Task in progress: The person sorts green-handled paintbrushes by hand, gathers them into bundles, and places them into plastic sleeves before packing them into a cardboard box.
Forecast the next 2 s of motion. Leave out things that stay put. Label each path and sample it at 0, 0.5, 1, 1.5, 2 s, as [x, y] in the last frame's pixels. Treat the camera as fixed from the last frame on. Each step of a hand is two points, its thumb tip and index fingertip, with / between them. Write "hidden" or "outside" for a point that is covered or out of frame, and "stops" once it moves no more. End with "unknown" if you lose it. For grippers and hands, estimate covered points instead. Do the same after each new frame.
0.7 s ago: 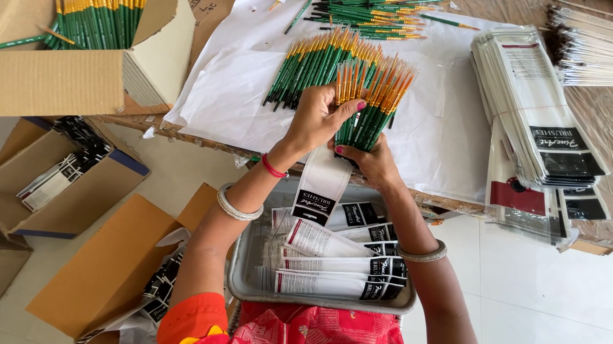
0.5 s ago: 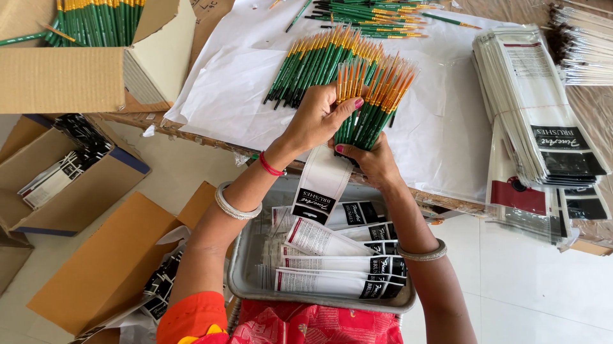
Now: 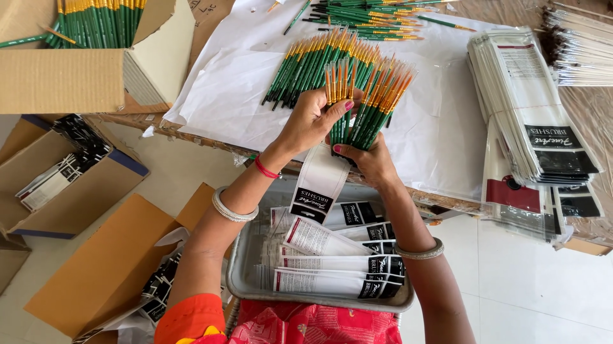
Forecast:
small bunch of green paintbrushes: [340, 101] [311, 111] [334, 101] [395, 155] [494, 138]
large bunch of green paintbrushes: [377, 107] [388, 106] [413, 86] [407, 98] [407, 98]
plastic brush sleeve with black label: [322, 174] [327, 165] [335, 167] [335, 171] [340, 175]
left hand: [351, 103]/[361, 98] [331, 113]/[330, 129] [354, 120]/[343, 142] [378, 173]/[371, 163] [359, 138]/[347, 115]
right hand: [335, 148]/[334, 135] [349, 131]/[344, 127] [399, 107]/[425, 97] [385, 162]/[380, 147] [477, 121]/[463, 132]

